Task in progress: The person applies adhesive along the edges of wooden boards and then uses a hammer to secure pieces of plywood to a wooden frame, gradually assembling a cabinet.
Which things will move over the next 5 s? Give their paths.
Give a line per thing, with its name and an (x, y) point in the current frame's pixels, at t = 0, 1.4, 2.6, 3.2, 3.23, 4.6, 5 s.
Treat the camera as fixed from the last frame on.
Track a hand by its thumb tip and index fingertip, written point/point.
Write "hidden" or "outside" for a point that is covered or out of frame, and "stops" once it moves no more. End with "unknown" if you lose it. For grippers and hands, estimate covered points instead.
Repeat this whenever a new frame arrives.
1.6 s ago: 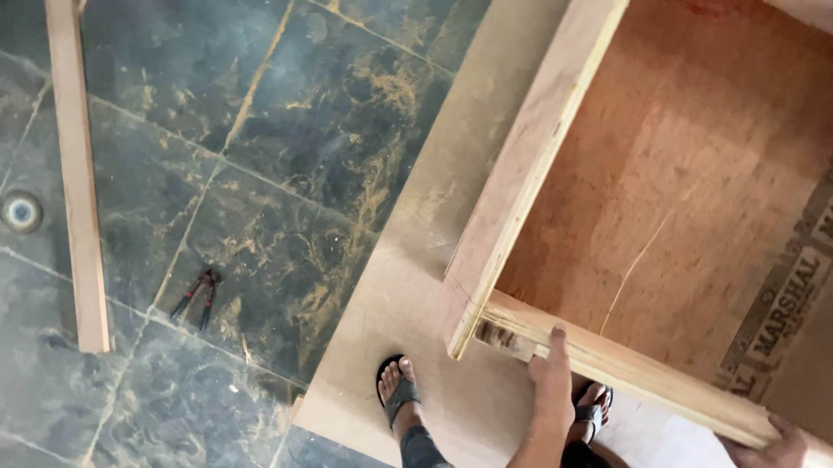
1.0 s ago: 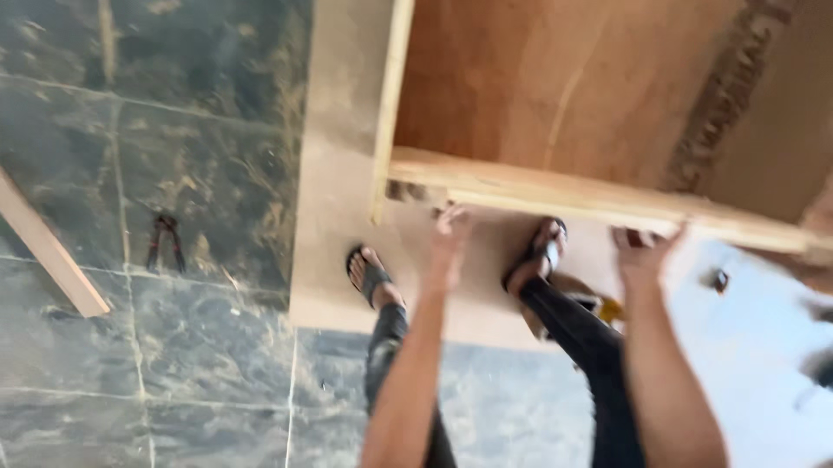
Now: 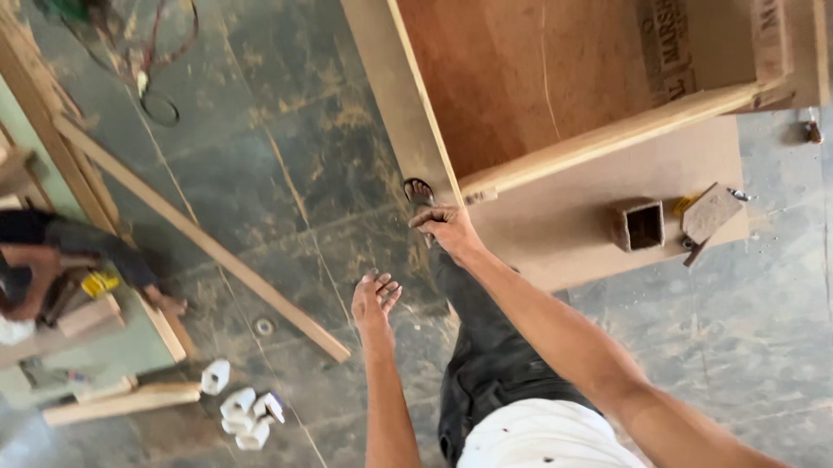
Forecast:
wide pale plywood strip: hidden outside (493, 72) (494, 107) (497, 91) (518, 87) (520, 20)
left hand: (370, 283)/(380, 275) outside (358, 183)/(335, 144) (407, 165)/(389, 131) (409, 164)/(391, 131) (425, 161)/(406, 126) (481, 158)/(477, 150)
right hand: (423, 230)/(416, 227) (494, 15)/(503, 1) (516, 62)/(499, 73) (535, 102)/(542, 118) (535, 105)/(542, 120) (620, 128)/(611, 131) (624, 182)/(620, 189)

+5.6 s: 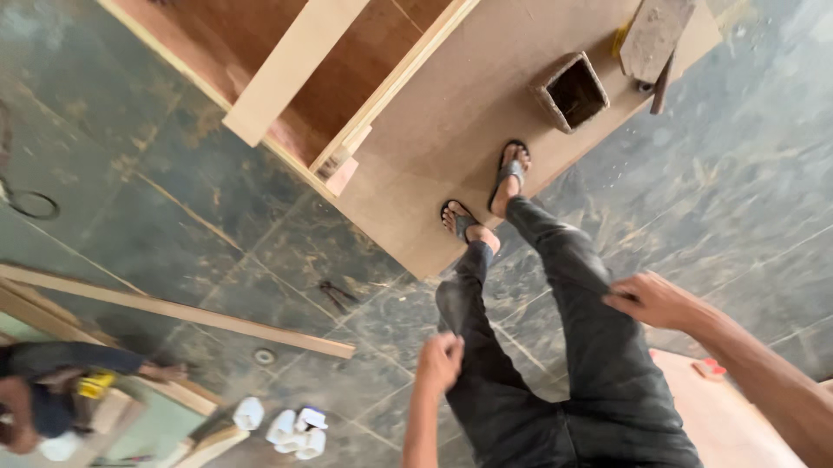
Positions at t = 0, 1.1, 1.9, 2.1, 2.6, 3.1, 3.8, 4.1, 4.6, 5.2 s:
square wooden nail box: (571, 92) (568, 118) (611, 114) stops
small brown board with cut corners: (655, 39) (656, 119) (590, 46) (548, 7) outside (579, 19) stops
yellow tub of white glue: (621, 42) hidden hidden hidden (489, 60) (457, 111) (395, 219) (370, 282) (358, 305) (362, 221)
left hand: (461, 339)/(449, 349) (545, 135)/(535, 144) (591, 84)/(578, 42) (560, 52)/(524, 20) (504, 88)/(462, 77) (478, 136)/(431, 134) (434, 204)/(397, 220) (404, 249)/(374, 275) (393, 265)/(364, 296) (398, 176)/(353, 193)
right hand: (602, 293)/(619, 297) (666, 121)/(673, 118) (601, 47)/(619, 26) (550, 63)/outside outside outside (381, 160)/(357, 130) (338, 222)/(311, 192) (322, 268)/(296, 251) (412, 217)/(375, 191)

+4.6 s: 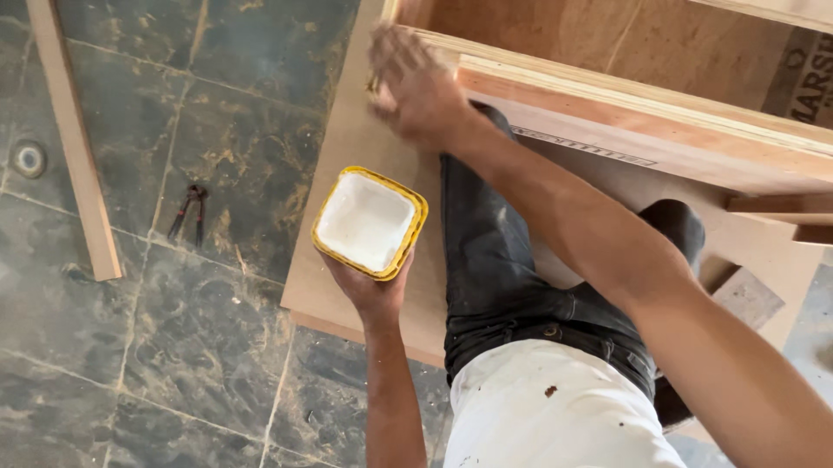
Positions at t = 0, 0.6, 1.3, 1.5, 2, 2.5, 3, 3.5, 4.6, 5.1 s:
yellow tub of white glue: (370, 222) (625, 147) (812, 168) (827, 171) (782, 223) (769, 249) (765, 248) (769, 255) (762, 257) (755, 253)
left hand: (416, 244)/(337, 222) (640, 185)/(608, 113) (799, 212)/(806, 133) (810, 222)/(821, 138) (777, 277)/(770, 184) (756, 291)/(776, 223) (750, 292)/(772, 225) (746, 298)/(775, 232) (746, 301)/(765, 232) (743, 298)/(761, 228)
right hand: (358, 120)/(363, 59) (605, 246)/(630, 154) outside outside outside outside outside outside outside outside

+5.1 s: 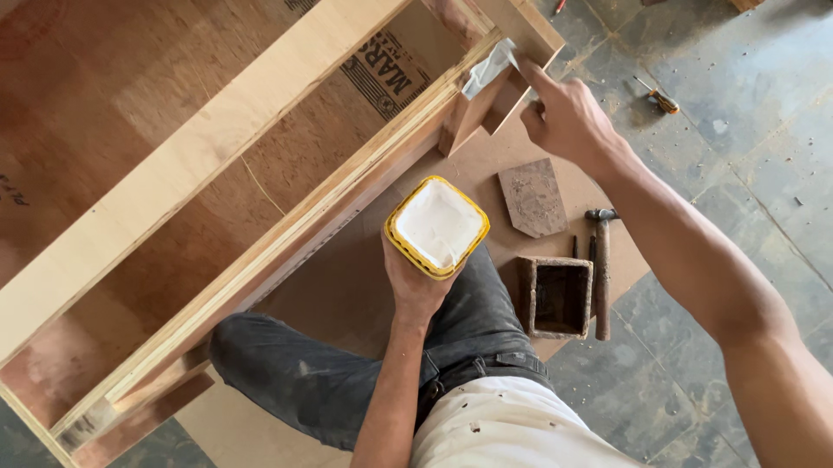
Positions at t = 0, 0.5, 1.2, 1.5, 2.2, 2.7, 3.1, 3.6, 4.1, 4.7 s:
yellow tub of white glue: (436, 227) (435, 227) (420, 230) (416, 234) (406, 234) (406, 234) (402, 235) (401, 237) (390, 240) (386, 242)
left hand: (470, 253)/(416, 215) (468, 252)/(414, 217) (455, 255)/(398, 223) (453, 259)/(393, 227) (443, 254)/(379, 222) (444, 258)/(378, 224) (440, 257)/(375, 224) (439, 258)/(375, 228) (431, 260)/(364, 233) (427, 260)/(357, 233)
right hand: (535, 109)/(522, 51) (501, 124)/(485, 56) (489, 123)/(474, 60) (465, 130)/(477, 60) (466, 142)/(438, 90) (496, 114)/(474, 64) (495, 106)/(475, 58) (474, 129)/(452, 64) (470, 120)/(455, 60) (461, 141)/(436, 99)

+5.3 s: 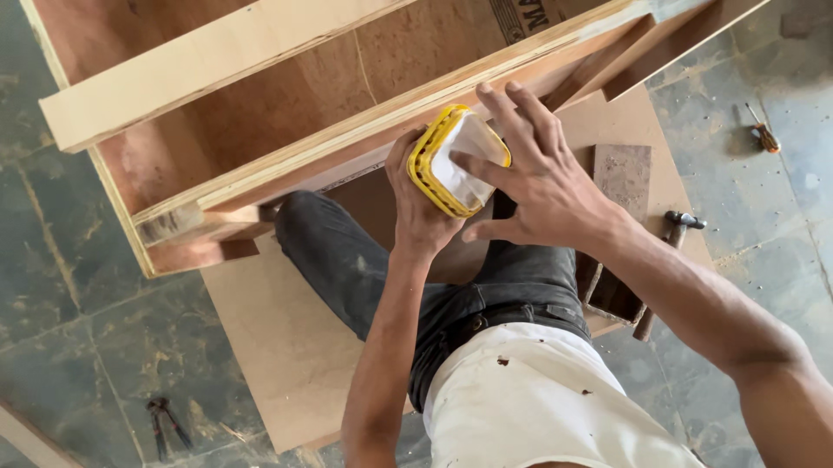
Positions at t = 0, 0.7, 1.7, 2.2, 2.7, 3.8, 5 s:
yellow tub of white glue: (459, 160) (417, 135) (404, 164) (406, 168) (408, 171) (401, 173) (393, 177)
left hand: (483, 184)/(426, 138) (457, 157)/(378, 129) (445, 182)/(369, 154) (447, 191)/(375, 156) (449, 193)/(379, 159) (442, 194)/(369, 162) (436, 193)/(364, 168)
right hand: (470, 233)/(462, 156) (516, 197)/(496, 152) (543, 122)/(533, 64) (562, 96)/(570, 30) (536, 114)/(552, 33) (501, 129)/(503, 60) (493, 125)/(486, 63)

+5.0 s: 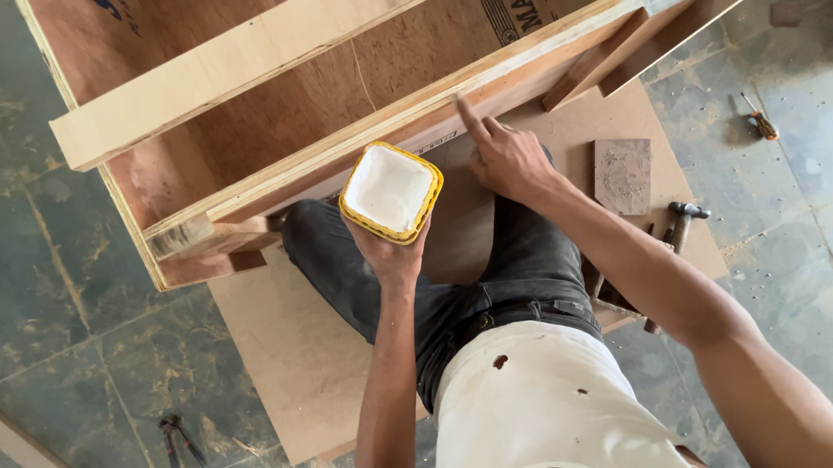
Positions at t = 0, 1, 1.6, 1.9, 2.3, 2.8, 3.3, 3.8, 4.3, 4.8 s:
yellow tub of white glue: (391, 192) (390, 172) (372, 189) (376, 178) (356, 175) (334, 200) (340, 211) stops
left hand: (433, 206)/(362, 185) (434, 195)/(357, 162) (404, 205)/(352, 168) (404, 200)/(330, 168) (403, 191)/(310, 173) (381, 209)/(309, 192) (383, 227)/(306, 208) stops
right hand: (488, 137)/(477, 78) (564, 112)/(566, 64) (475, 176)/(474, 141) (407, 247)/(374, 187) (401, 241)/(385, 181) (461, 166)/(468, 115) (459, 167)/(472, 105) (443, 178)/(436, 146) (485, 148)/(487, 92) (464, 176)/(461, 114)

